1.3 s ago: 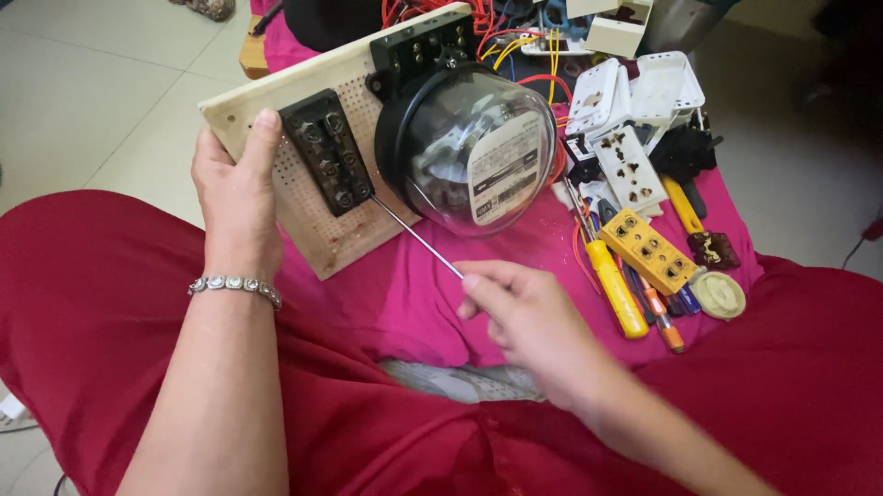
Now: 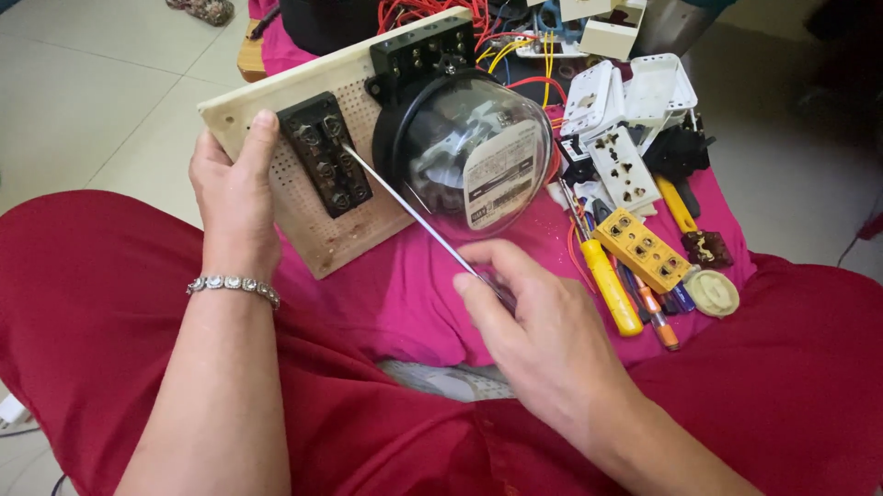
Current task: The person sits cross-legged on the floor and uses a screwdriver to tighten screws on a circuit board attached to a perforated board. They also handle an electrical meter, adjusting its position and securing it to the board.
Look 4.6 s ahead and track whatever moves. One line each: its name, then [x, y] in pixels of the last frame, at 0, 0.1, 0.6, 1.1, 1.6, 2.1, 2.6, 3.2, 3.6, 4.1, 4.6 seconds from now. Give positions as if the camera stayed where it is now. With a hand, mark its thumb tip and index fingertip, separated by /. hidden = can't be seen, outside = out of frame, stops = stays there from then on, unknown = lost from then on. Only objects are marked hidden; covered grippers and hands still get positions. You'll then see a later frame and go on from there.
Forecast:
long screwdriver with red handle: [444, 245] [427, 236] [403, 221] [390, 227] [388, 232] [389, 235] [391, 235] [397, 231] [390, 231] [388, 236] [391, 229]
left hand: [268, 120]/[257, 116] [269, 121]/[257, 118] [269, 127]/[259, 119] [268, 130]/[262, 126] [276, 137]/[269, 132] [277, 136]/[268, 132] [276, 139]/[269, 134] [270, 136]/[261, 126] stops
right hand: [469, 289]/[460, 273] [453, 280]/[446, 259] [433, 260]/[426, 249] [422, 260]/[406, 252] [412, 264]/[410, 257] [419, 259]/[398, 261] [440, 236]/[393, 244] [448, 247]/[399, 244] [420, 273]/[414, 244] [407, 266]/[398, 244] [432, 222]/[380, 230]

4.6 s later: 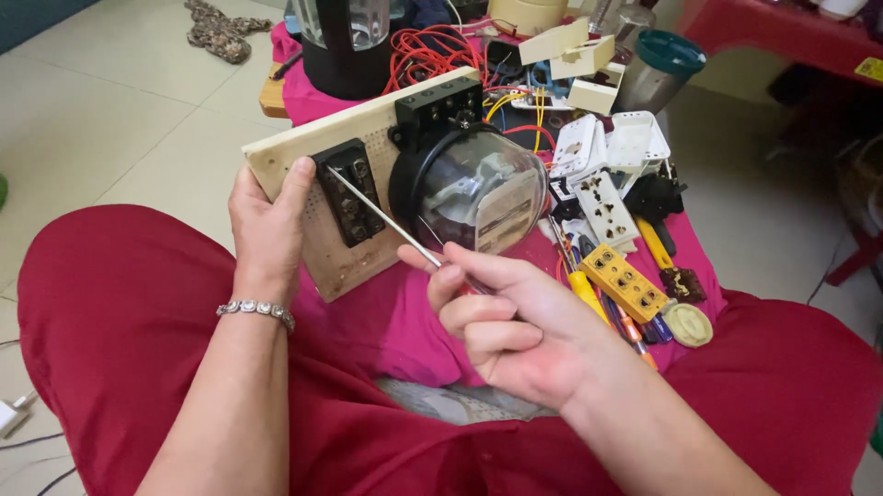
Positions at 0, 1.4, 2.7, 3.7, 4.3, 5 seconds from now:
perforated board with electric meter and black terminal block: [392, 183] [390, 176] [398, 176] [401, 225] [415, 242] [447, 238]
long screwdriver with red handle: [424, 254] hidden hidden [543, 283] stops
left hand: [302, 165]/[291, 156] [302, 153]/[285, 137] [305, 137]/[290, 140] [293, 235]/[309, 236] [333, 268]/[360, 268] [423, 318]/[434, 352]
right hand: [454, 249]/[407, 254] [592, 274]/[555, 255] [501, 220]/[506, 205] [475, 153]/[474, 145] [474, 167]/[472, 156] [517, 188]/[520, 177]

